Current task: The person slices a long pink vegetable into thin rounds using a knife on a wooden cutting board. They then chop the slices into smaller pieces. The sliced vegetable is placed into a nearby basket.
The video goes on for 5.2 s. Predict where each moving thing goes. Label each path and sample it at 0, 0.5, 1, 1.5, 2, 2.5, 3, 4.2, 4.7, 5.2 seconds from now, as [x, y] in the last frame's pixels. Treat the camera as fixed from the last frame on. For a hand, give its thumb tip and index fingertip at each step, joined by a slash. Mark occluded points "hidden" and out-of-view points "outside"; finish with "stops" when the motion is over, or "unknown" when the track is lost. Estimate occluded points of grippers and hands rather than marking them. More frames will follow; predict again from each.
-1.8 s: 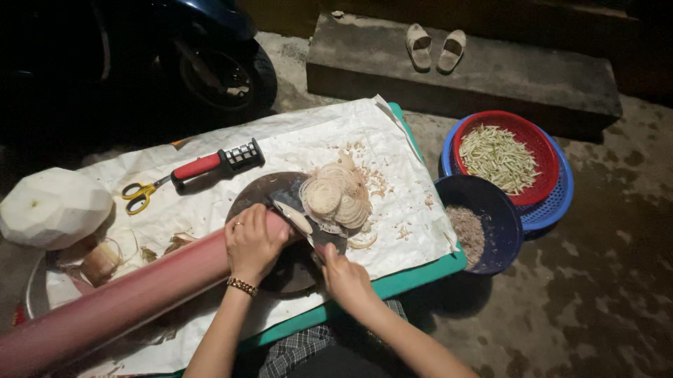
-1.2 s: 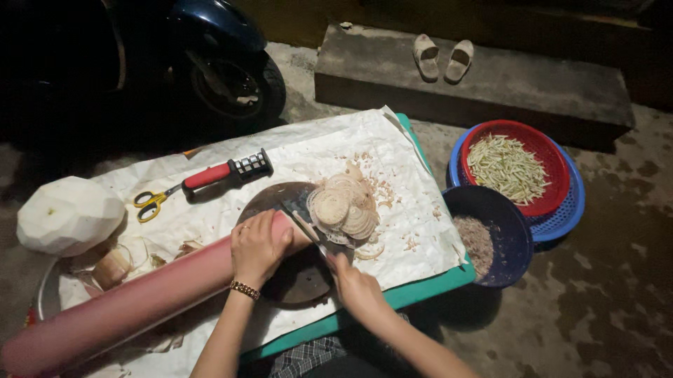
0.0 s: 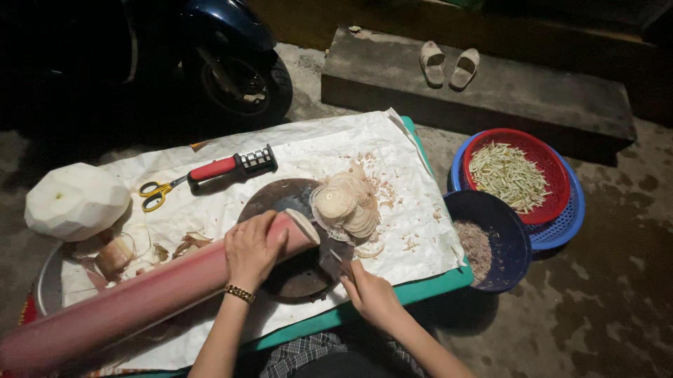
large dark-bladed knife: [328, 249] [327, 259] [318, 249] [318, 241] [323, 254] [317, 252] [310, 233] [325, 271] [326, 261] [326, 251]
right hand: [343, 280]/[350, 268] [362, 295]/[358, 281] [349, 277]/[343, 263] [342, 269]/[341, 259] [345, 289]/[353, 274] [352, 284]/[347, 273] [339, 266]/[335, 253] [350, 318]/[360, 306] [351, 304]/[355, 289] [348, 287]/[350, 271]

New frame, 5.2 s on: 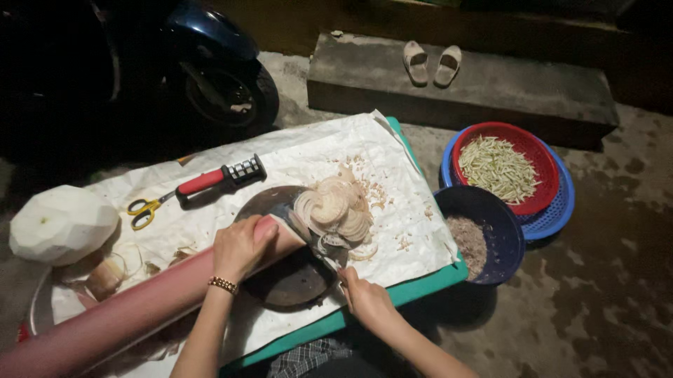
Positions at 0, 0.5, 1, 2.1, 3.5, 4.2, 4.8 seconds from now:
long pink banana stem: [153, 305] [161, 305] [153, 309] [156, 306] [168, 297] [157, 305] [156, 314]
large dark-bladed knife: [321, 254] [323, 237] [318, 267] [315, 253] [377, 242] [335, 259] [318, 268]
left hand: [275, 228]/[261, 218] [283, 242]/[258, 220] [280, 243]/[258, 219] [277, 239]/[259, 223] [332, 262]/[325, 251] [264, 237]/[244, 224] [280, 247]/[254, 227]
right hand: [345, 288]/[346, 272] [341, 275]/[343, 262] [343, 307]/[351, 296] [344, 289]/[343, 276] [387, 285]/[387, 279] [358, 294]/[362, 283] [352, 315]/[355, 286]

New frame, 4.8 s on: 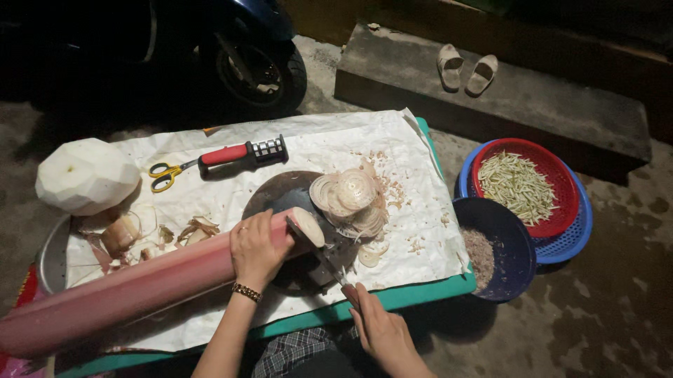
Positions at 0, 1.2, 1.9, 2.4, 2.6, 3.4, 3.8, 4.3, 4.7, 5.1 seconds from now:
large dark-bladed knife: [326, 260] [323, 242] [322, 258] [315, 241] [323, 243] [334, 219] [321, 260] [309, 239] [316, 242] [323, 244]
right hand: [353, 313]/[361, 284] [347, 286]/[345, 267] [354, 311]/[359, 290] [344, 277]/[339, 259] [356, 282]/[348, 263] [348, 258]/[346, 259] [350, 305]/[356, 292] [331, 271]/[331, 256] [351, 282]/[347, 265] [358, 289]/[350, 269]

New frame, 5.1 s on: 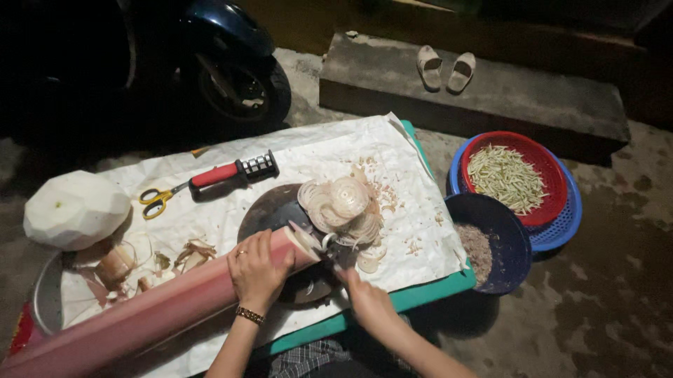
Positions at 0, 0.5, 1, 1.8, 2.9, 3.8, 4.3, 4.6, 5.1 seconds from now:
large dark-bladed knife: [321, 253] [326, 237] [328, 265] [327, 272] [323, 258] [320, 264] [329, 238] [316, 266] [295, 237]
left hand: [292, 251]/[268, 232] [296, 249]/[271, 222] [295, 247]/[266, 218] [292, 243]/[268, 220] [287, 242]/[264, 216] [286, 239]/[266, 218] [287, 243]/[266, 219] [287, 244]/[266, 218] [283, 238]/[265, 223]
right hand: [359, 294]/[350, 275] [344, 275]/[346, 262] [352, 307]/[361, 298] [358, 318]/[357, 303] [341, 296]/[350, 282] [353, 306]/[352, 292] [348, 281]/[356, 272] [342, 310]/[350, 299] [327, 278]/[329, 268]

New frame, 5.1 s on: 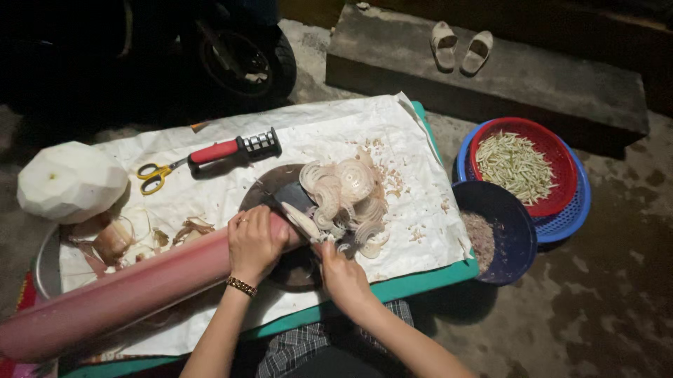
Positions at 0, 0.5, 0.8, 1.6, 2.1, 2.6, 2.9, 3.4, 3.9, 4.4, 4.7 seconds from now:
long pink banana stem: [153, 283] [155, 281] [162, 282] [166, 297] [158, 300] [158, 305] stops
large dark-bladed knife: [298, 224] [303, 227] [312, 229] [339, 256] [337, 229] [321, 256] [322, 264] [322, 258] [319, 237] [325, 220] [318, 258]
left hand: [285, 224]/[267, 208] [280, 221]/[268, 205] [281, 225]/[270, 206] [294, 272]/[272, 221] [291, 264]/[267, 220] [288, 239]/[264, 217] stops
right hand: [329, 266]/[331, 256] [340, 270]/[339, 261] [341, 262]/[338, 255] [352, 289]/[360, 281] [357, 268]/[361, 261] [348, 304]/[355, 289] [354, 314]/[359, 295] [352, 291]/[348, 279] [343, 277]/[342, 262] [334, 257]/[339, 248] [343, 298]/[351, 285]

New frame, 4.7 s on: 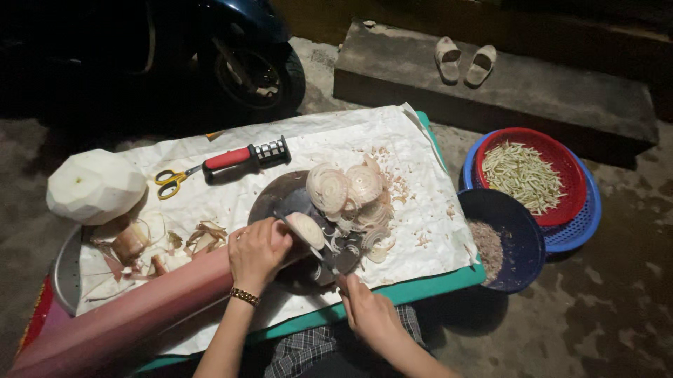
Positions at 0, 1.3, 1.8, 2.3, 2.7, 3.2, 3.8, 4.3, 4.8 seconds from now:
large dark-bladed knife: [321, 257] [319, 228] [323, 261] [303, 232] [309, 231] [317, 231] [319, 263] [300, 235] [316, 239]
right hand: [344, 297]/[352, 284] [341, 267]/[344, 256] [342, 296]/[352, 282] [339, 267]/[337, 259] [343, 266]/[340, 256] [339, 266]/[343, 254] [349, 307]/[353, 294] [337, 268]/[335, 258] [349, 277]/[349, 266]

